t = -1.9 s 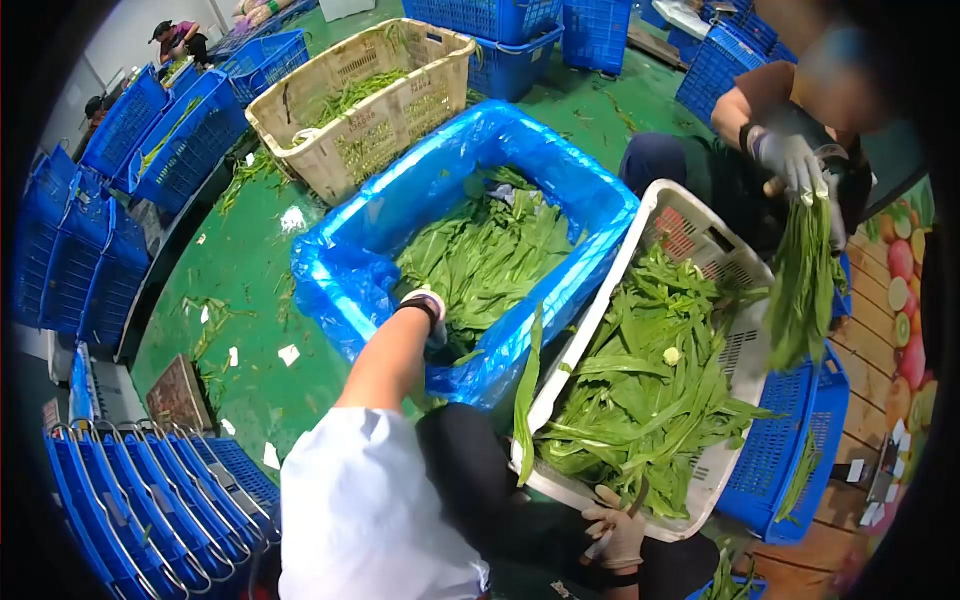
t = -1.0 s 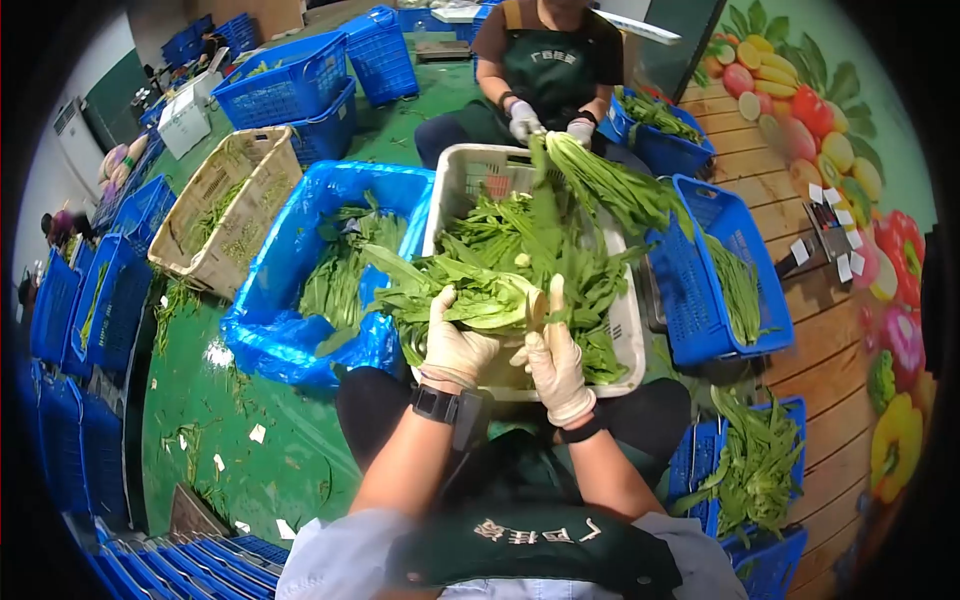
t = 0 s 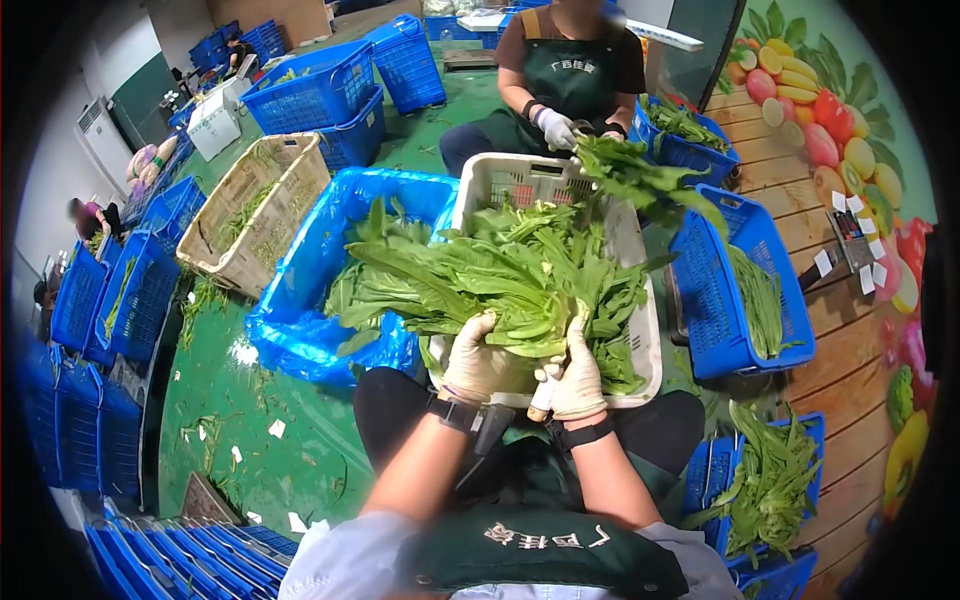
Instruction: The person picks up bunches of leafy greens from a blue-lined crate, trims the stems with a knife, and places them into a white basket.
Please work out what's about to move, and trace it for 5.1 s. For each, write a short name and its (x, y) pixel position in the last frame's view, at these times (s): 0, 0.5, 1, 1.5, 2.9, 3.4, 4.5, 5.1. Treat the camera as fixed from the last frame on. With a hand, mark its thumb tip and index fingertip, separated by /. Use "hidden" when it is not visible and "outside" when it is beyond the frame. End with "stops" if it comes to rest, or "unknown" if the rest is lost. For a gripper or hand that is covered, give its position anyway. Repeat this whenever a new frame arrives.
small trimming knife: (546, 388) (581, 381) (543, 393) (579, 397) (565, 403) (581, 405) (562, 405) (564, 424)
bunch of leafy greens: (473, 295) (410, 284) (515, 284) (524, 279) (613, 292) (635, 311) (524, 301) (482, 305)
left hand: (492, 318)/(506, 303) (470, 328)/(472, 281) (523, 321)/(514, 299) (529, 330)/(527, 292) (572, 336)/(561, 328) (533, 330)/(528, 321) (522, 335)/(522, 312) (498, 331)/(509, 316)
right hand: (580, 318)/(558, 337) (583, 319)/(577, 331) (559, 335)/(554, 335) (562, 344)/(581, 324) (592, 357)/(575, 356) (635, 359)/(604, 328) (554, 372)/(561, 354) (558, 364)/(576, 343)

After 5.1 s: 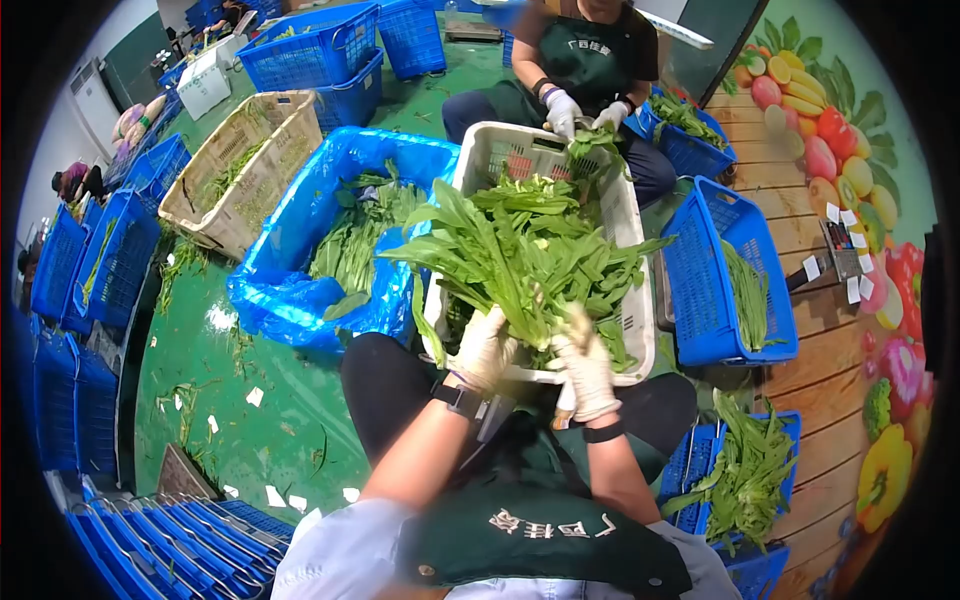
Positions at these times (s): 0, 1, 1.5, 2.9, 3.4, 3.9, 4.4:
small trimming knife: (566, 397) (569, 396) (579, 362) hidden (696, 439) (512, 355) hidden
bunch of leafy greens: (492, 270) (586, 257) (562, 271) hidden hidden hidden hidden
left hand: (508, 298)/(518, 284) (564, 301)/(542, 286) (542, 295)/(544, 282) (557, 283)/(554, 276) (412, 234)/(430, 226) (326, 263)/(323, 267) (332, 290)/(299, 287)
right hand: (564, 336)/(581, 316) (599, 336)/(582, 346) (591, 304)/(591, 310) unknown

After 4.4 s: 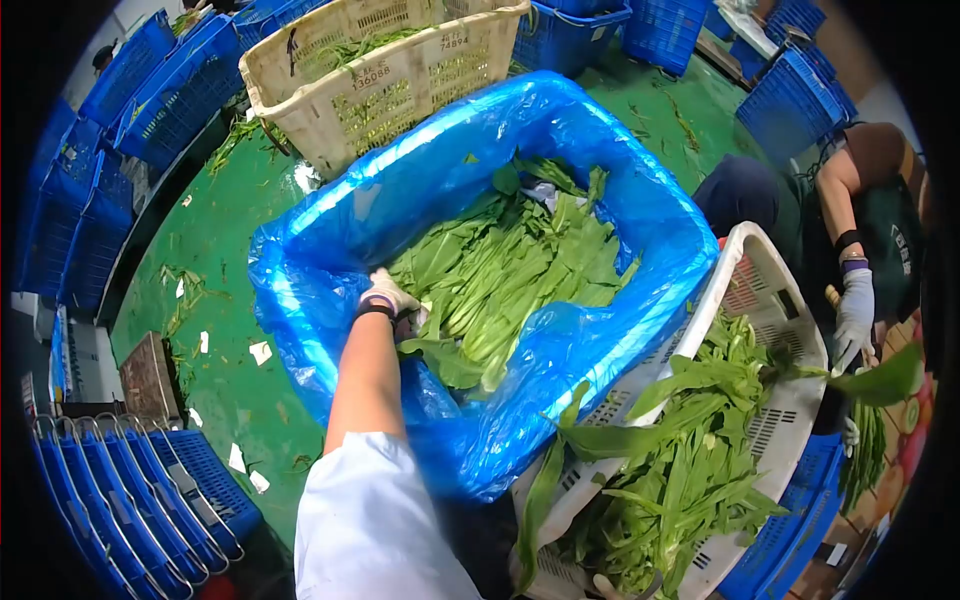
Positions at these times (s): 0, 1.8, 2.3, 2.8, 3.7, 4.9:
large bunch of leafy greens: (473, 277) (487, 269) (558, 306) (736, 408) (796, 550) outside
left hand: (420, 308)/(375, 269) (472, 301)/(450, 286) unknown

